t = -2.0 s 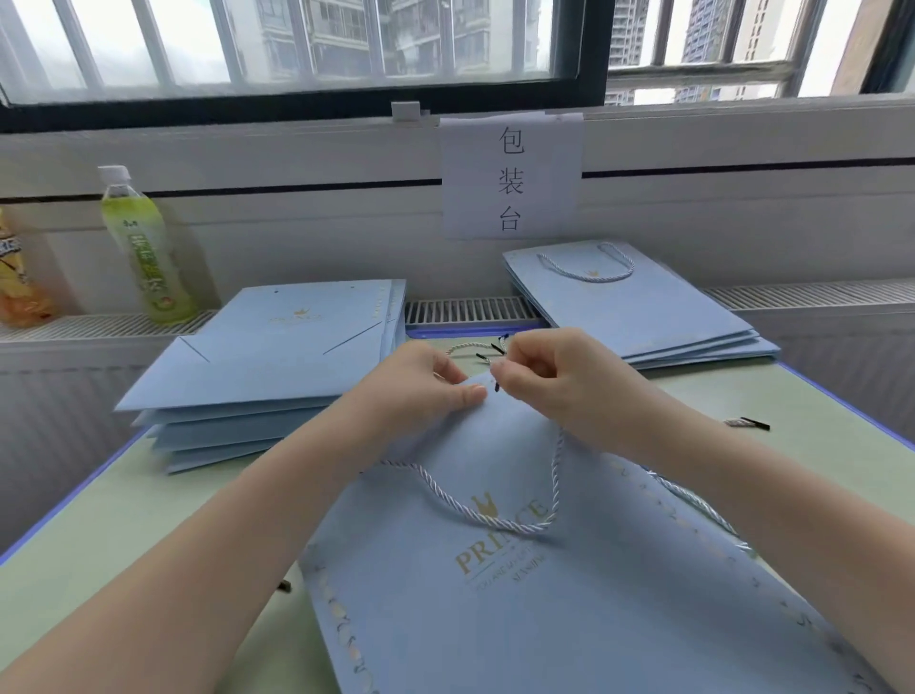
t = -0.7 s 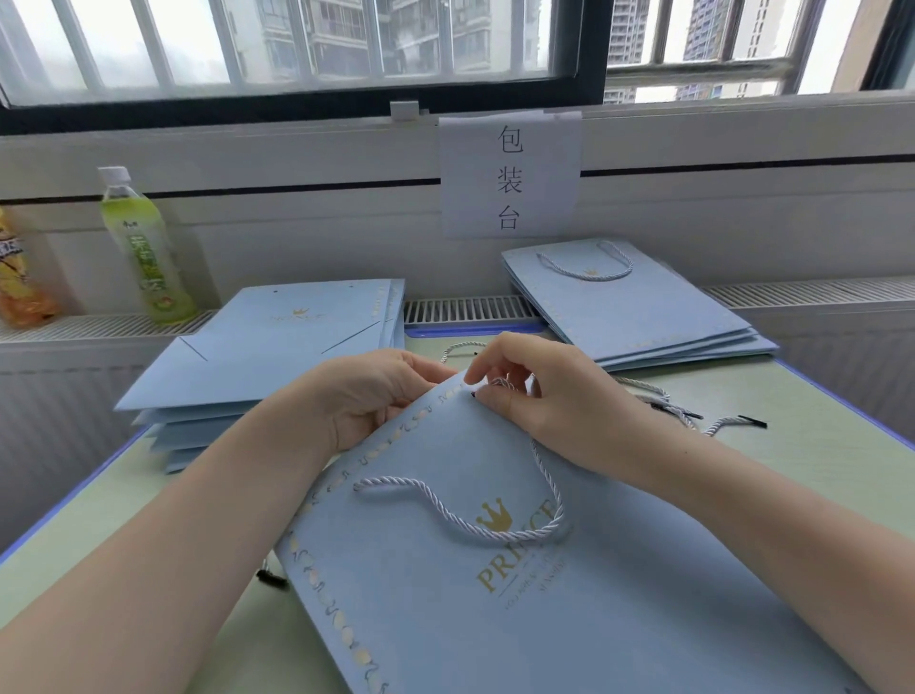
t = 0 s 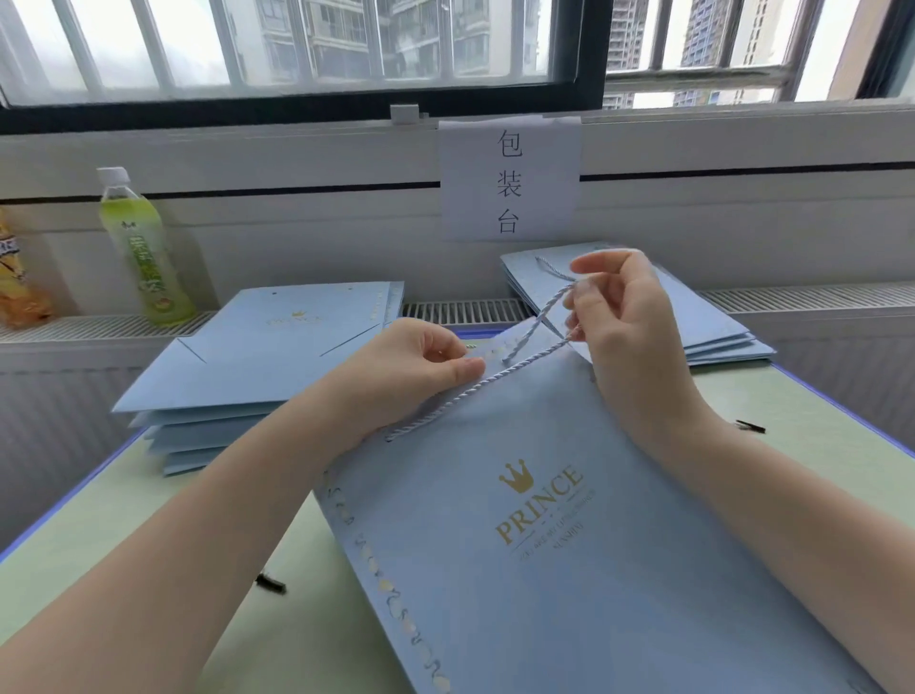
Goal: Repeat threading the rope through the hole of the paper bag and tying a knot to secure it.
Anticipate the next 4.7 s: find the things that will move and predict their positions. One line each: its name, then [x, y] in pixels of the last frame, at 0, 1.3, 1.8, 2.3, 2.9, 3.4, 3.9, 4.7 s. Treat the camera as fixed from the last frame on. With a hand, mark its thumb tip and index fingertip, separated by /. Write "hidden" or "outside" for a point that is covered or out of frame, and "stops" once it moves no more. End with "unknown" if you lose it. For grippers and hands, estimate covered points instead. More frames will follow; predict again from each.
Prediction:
light blue paper bag: [572, 544] [473, 353] [448, 329] [453, 422] [438, 385] [489, 506] [532, 568] [532, 568]
twisted rope with black tips: [550, 346] [454, 279] hidden hidden hidden hidden hidden hidden
twisted rope with black tips: hidden hidden hidden hidden [599, 366] [635, 314] [517, 387] [529, 370]
left hand: [485, 363]/[472, 386] [485, 315]/[486, 295] unknown
right hand: [581, 280]/[572, 268] [498, 315]/[467, 307] [499, 295]/[462, 247] [545, 366]/[536, 373] [577, 350]/[584, 350] [636, 208]/[635, 199] [499, 328]/[488, 317] [576, 317]/[562, 322]

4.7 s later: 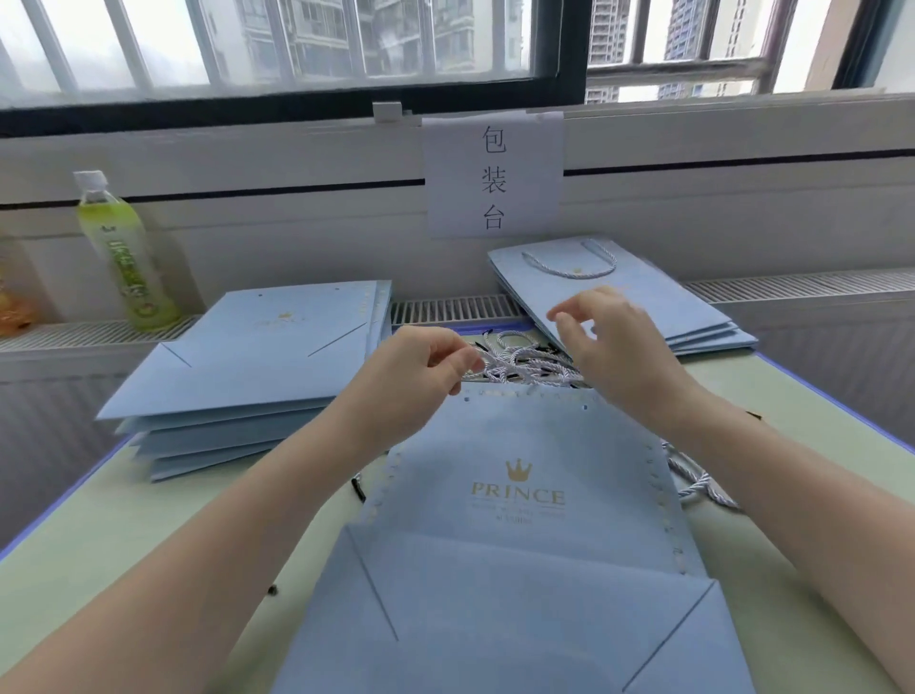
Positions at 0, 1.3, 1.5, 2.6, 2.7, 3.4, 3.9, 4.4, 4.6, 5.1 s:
light blue paper bag: [522, 558] [516, 559] [516, 558] [575, 599] [573, 599] [578, 601] [579, 605] [578, 602] [573, 588] [573, 591]
twisted rope with black tips: [515, 365] [490, 373] [479, 377] [510, 409] [514, 406] [520, 423] [520, 388] [494, 391] [500, 382] [492, 406]
left hand: [470, 347]/[481, 372] [492, 386]/[477, 367] [460, 385]/[447, 378] [462, 356]/[481, 411] [463, 354]/[482, 413] [469, 411]/[483, 418] [486, 411]/[479, 421] [480, 402]/[474, 427] [471, 388]/[481, 410] [490, 389]/[475, 415]
right hand: [560, 311]/[547, 316] [484, 382]/[507, 396] [497, 379]/[518, 388] [471, 399]/[514, 430] [475, 401]/[514, 428] [473, 394]/[473, 400] [483, 402]/[483, 420] [482, 383]/[467, 395] [496, 381]/[477, 392] [464, 414]/[456, 413]

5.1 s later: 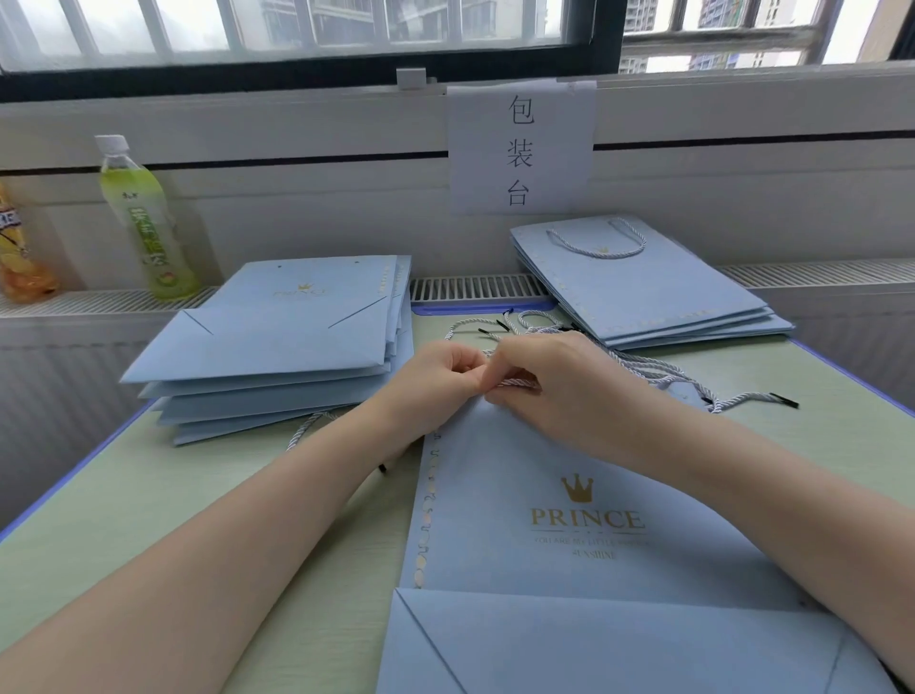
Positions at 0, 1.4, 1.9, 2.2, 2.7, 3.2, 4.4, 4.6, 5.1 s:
light blue paper bag: [598, 572] [609, 582] [607, 580] [608, 582] [601, 578] [592, 589] [625, 577] [614, 565] [597, 546]
twisted rope with black tips: [518, 384] [534, 366] [534, 367] [535, 367] [525, 375] [527, 380] [547, 351] [551, 356] [535, 353]
left hand: [516, 365]/[498, 393] [492, 383]/[503, 390] [498, 380]/[494, 392] [501, 386]/[497, 395] [492, 372]/[489, 385] [488, 345]/[480, 379] [496, 319]/[494, 390] [499, 320]/[500, 379] [496, 311]/[468, 365]
right hand: [488, 391]/[480, 389] [485, 370]/[497, 384] [485, 370]/[502, 374] [482, 368]/[498, 371] [483, 394]/[495, 387] [468, 399]/[486, 396] [488, 361]/[496, 359] [491, 363]/[497, 362] [494, 355]/[513, 353]

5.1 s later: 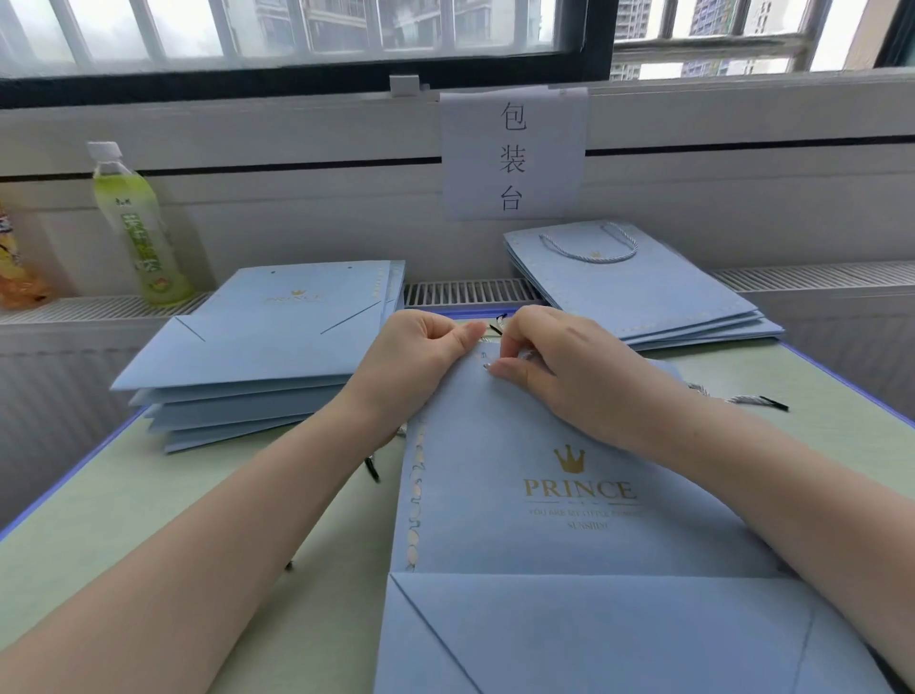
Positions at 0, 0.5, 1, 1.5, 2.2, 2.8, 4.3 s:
light blue paper bag: [589, 551] [586, 567] [575, 566] [524, 563] [520, 562] [518, 570] [542, 594]
twisted rope with black tips: [526, 358] [503, 381] [512, 348] [505, 311] [539, 418] [527, 453] [477, 461]
left hand: [488, 317]/[460, 370] [494, 366]/[499, 365] [485, 391]/[482, 374] [458, 325]/[469, 338] [495, 315]/[489, 384] [503, 377]/[493, 379] [474, 389]/[480, 394]
right hand: [486, 361]/[504, 359] [499, 390]/[494, 368] [522, 310]/[522, 319] [538, 294]/[516, 288] [569, 328]/[518, 304] [512, 370]/[515, 376] [482, 389]/[484, 378]

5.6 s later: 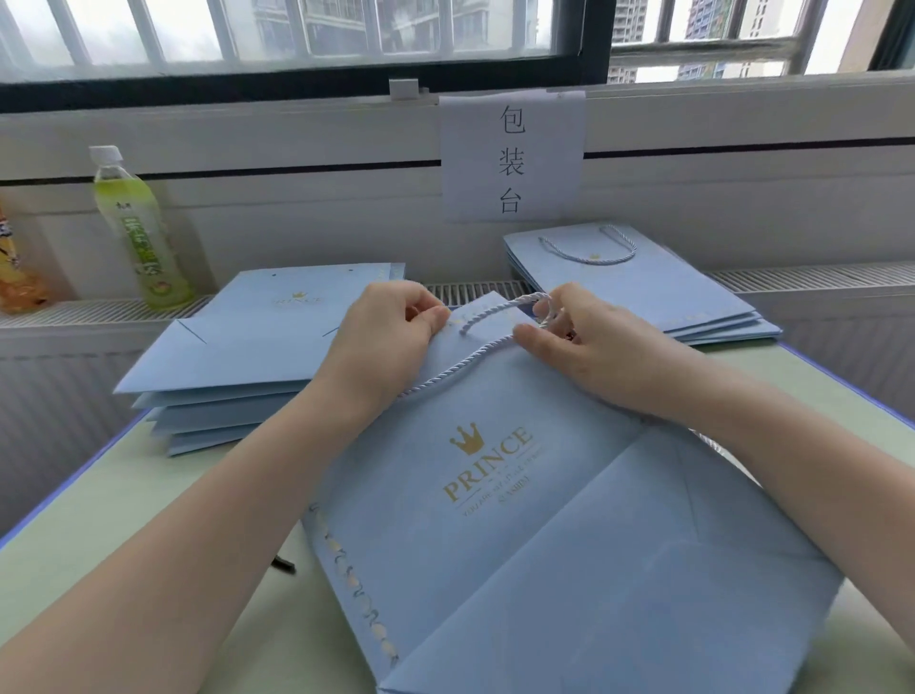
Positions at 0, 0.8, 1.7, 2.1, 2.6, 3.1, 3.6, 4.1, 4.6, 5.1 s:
light blue paper bag: [550, 522] [570, 333] [440, 156] [479, 229] [523, 275] [478, 301] [456, 308] [533, 226] [626, 251] [651, 276]
twisted rope with black tips: hidden hidden [549, 91] [509, 185] [497, 236] [418, 236] [388, 260] [502, 200] [584, 238] [618, 266]
twisted rope with black tips: [508, 338] [586, 283] hidden hidden hidden hidden hidden hidden hidden hidden
left hand: [441, 304]/[447, 322] [594, 417]/[581, 318] [416, 239]/[441, 257] [406, 275]/[411, 274] [448, 309]/[456, 332] [334, 251]/[351, 232] [402, 277]/[396, 299] [471, 286]/[449, 265] [497, 366]/[503, 355] [512, 401]/[514, 395]
right hand: [514, 330]/[530, 325] [682, 269]/[658, 276] [507, 317]/[491, 341] [551, 303]/[548, 302] [569, 315]/[562, 304] [579, 312]/[550, 294] [546, 317]/[523, 316] [574, 289]/[564, 288] [623, 303]/[626, 299] [660, 324]/[665, 322]

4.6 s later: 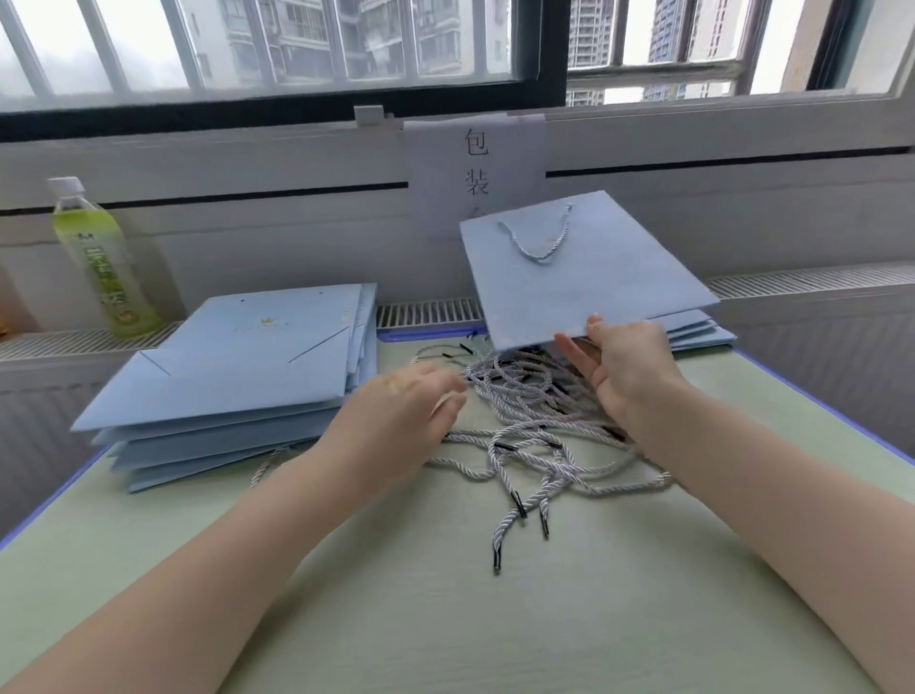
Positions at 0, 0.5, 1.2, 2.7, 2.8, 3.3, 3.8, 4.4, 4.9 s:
light blue paper bag: [579, 269] [607, 291] stops
twisted rope with black tips: [540, 258] [578, 283] [556, 283] stops
twisted rope with black tips: hidden hidden [486, 412] [527, 349] [519, 347] [499, 383] [518, 401] hidden hidden
light blue paper bag: [243, 351] [243, 351] [243, 351] [243, 351] [236, 353] [222, 354] [539, 316] [474, 308] [478, 372]
left hand: [461, 385]/[468, 373] [477, 418]/[481, 412] [490, 434]/[479, 430] [369, 390]/[338, 355] [355, 378]/[332, 363] [330, 367]/[348, 356] [502, 325]/[526, 304] [536, 418]/[553, 378] [350, 290]/[341, 303]
right hand: [581, 318]/[585, 314] [619, 336]/[626, 333] [495, 395]/[490, 396] [518, 287]/[505, 302] [504, 298]/[487, 308] [469, 356]/[447, 367] [493, 328]/[474, 340] [548, 268]/[530, 283] [568, 275]/[574, 321]

